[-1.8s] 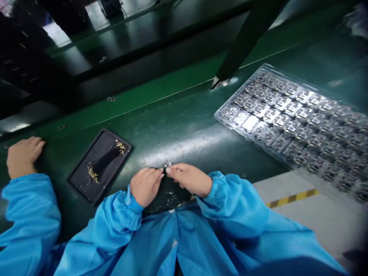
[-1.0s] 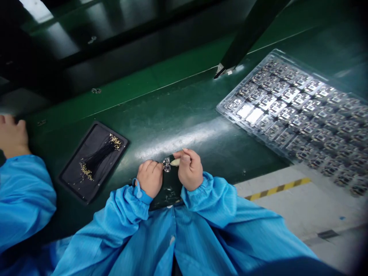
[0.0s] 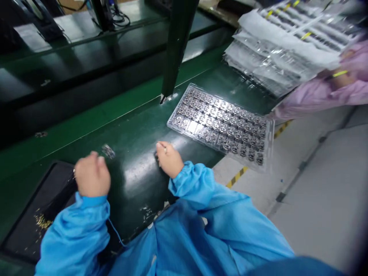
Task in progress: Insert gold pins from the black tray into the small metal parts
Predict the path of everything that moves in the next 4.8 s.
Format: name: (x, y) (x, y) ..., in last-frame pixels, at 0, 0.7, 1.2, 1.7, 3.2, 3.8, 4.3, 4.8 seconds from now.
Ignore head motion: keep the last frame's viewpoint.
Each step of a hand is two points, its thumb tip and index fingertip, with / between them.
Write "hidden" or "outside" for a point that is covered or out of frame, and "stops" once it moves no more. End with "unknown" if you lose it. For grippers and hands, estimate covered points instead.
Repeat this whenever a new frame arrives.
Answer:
cream pointed stick tool: (164, 147) hidden hidden hidden (162, 205) (146, 181) (161, 162) (174, 145)
small metal part: (108, 151) (44, 151) stops
small metal part: hidden hidden (177, 126) (144, 172) (140, 184) (142, 185) (105, 161) (63, 135)
left hand: (105, 165)/(101, 162) (68, 199)/(67, 201) (65, 198)/(68, 202) (109, 197)/(110, 196) (138, 197)/(140, 194) (137, 191)/(138, 189) (136, 193)/(137, 189) (98, 168)/(89, 158)
right hand: (158, 146)/(155, 145) (173, 143)/(174, 145) (176, 127)/(178, 125) (149, 179)/(145, 178) (142, 185)/(144, 193) (149, 175)/(149, 168) (132, 186)/(131, 187) (171, 145)/(169, 142)

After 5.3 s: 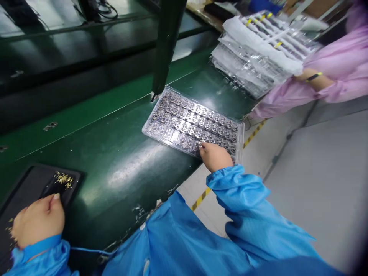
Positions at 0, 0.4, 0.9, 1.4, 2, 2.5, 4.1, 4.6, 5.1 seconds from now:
cream pointed stick tool: (163, 155) (161, 164) (135, 181) (138, 180) (142, 178) (141, 179) hidden hidden hidden
small metal part: (201, 146) (155, 169) (127, 186) (131, 186) (134, 184) (134, 183) (41, 138) stops
left hand: (55, 199)/(57, 198) (52, 196)/(54, 199) (75, 202)/(79, 198) (120, 205)/(122, 200) (130, 189)/(131, 187) (129, 190)/(131, 187) (54, 199)/(56, 195) (59, 201)/(62, 194) (91, 202)/(94, 196)
right hand: (201, 148)/(199, 147) (156, 164)/(154, 161) (127, 185)/(127, 181) (128, 196)/(128, 201) (146, 171)/(145, 164) (144, 173)/(142, 167) unknown

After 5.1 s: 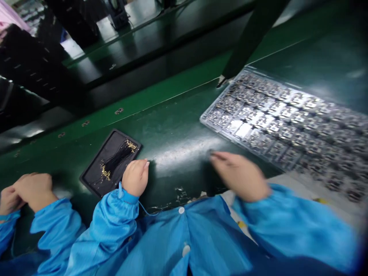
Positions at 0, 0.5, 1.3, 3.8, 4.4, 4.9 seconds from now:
cream pointed stick tool: hidden (202, 156) (187, 161) hidden (186, 165) (202, 184)
small metal part: (212, 153) (180, 163) (180, 163) (122, 100) stops
small metal part: hidden hidden hidden (192, 161) (177, 162) (182, 166)
left hand: (148, 165)/(149, 162) (168, 170)/(169, 168) (170, 170)/(170, 167) unknown
right hand: (203, 162)/(199, 160) (192, 153)/(192, 150) (192, 158)/(194, 151) (192, 162)/(189, 163) (176, 164)/(173, 165) (191, 163)/(190, 168)

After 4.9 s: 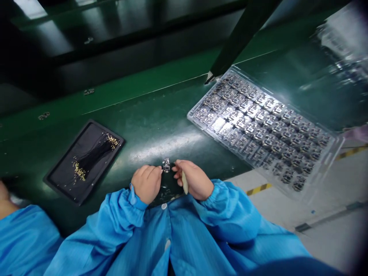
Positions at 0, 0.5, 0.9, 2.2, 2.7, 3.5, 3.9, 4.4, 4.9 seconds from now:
cream pointed stick tool: (185, 182) (178, 161) (175, 162) (253, 153) (219, 159) (178, 165) (165, 165) (184, 185) (177, 170)
small metal part: (166, 165) (167, 164) (167, 164) (122, 98) (95, 92) stops
small metal part: hidden hidden hidden hidden hidden (172, 162) (153, 160) (166, 172) (166, 171)
left hand: (160, 173)/(162, 170) (161, 169)/(161, 167) (161, 169)/(162, 167) (111, 135)/(106, 127) (101, 148)/(101, 150) (106, 150)/(105, 148) (138, 168)/(140, 164) (159, 177)/(160, 174) (159, 175)/(160, 172)
right hand: (175, 161)/(174, 165) (184, 157)/(184, 151) (180, 159)/(180, 152) (250, 143)/(242, 142) unknown

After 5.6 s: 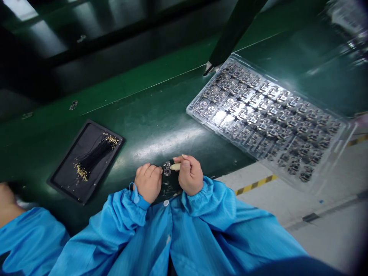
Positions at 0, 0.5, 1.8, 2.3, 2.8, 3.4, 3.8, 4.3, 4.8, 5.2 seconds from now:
cream pointed stick tool: (177, 166) (176, 166) (234, 145) (248, 140) (264, 134) (174, 164) (180, 165) (188, 167) (180, 160) (179, 159)
small metal part: (167, 168) (166, 169) (91, 100) stops
small metal part: hidden hidden hidden (293, 148) (254, 130) (164, 162) (171, 163) stops
right hand: (182, 163)/(181, 156) (181, 163)/(180, 156) (229, 138)/(222, 137) (308, 140)/(301, 145) (258, 132)/(255, 127) (164, 163)/(159, 160) (171, 172)/(170, 177) (186, 147)/(185, 145) (187, 155)/(188, 147) (185, 155)/(186, 148)

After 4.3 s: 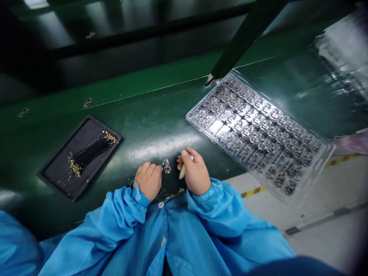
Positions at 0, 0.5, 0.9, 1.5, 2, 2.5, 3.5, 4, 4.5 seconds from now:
cream pointed stick tool: (183, 171) (176, 163) stops
left hand: (160, 170)/(161, 168) (160, 170)/(161, 167) (160, 170)/(161, 168) (160, 170)/(161, 168) (160, 170)/(161, 168) (160, 171)/(160, 168) (152, 171)/(153, 170) (159, 170)/(160, 169) (160, 169)/(161, 168)
right hand: (183, 152)/(182, 150) (183, 159)/(184, 152) (181, 160)/(183, 152) (183, 159)/(184, 152) (183, 159)/(185, 152) (181, 160)/(183, 152) (155, 162)/(153, 163) (183, 156)/(184, 149) (180, 159)/(181, 151)

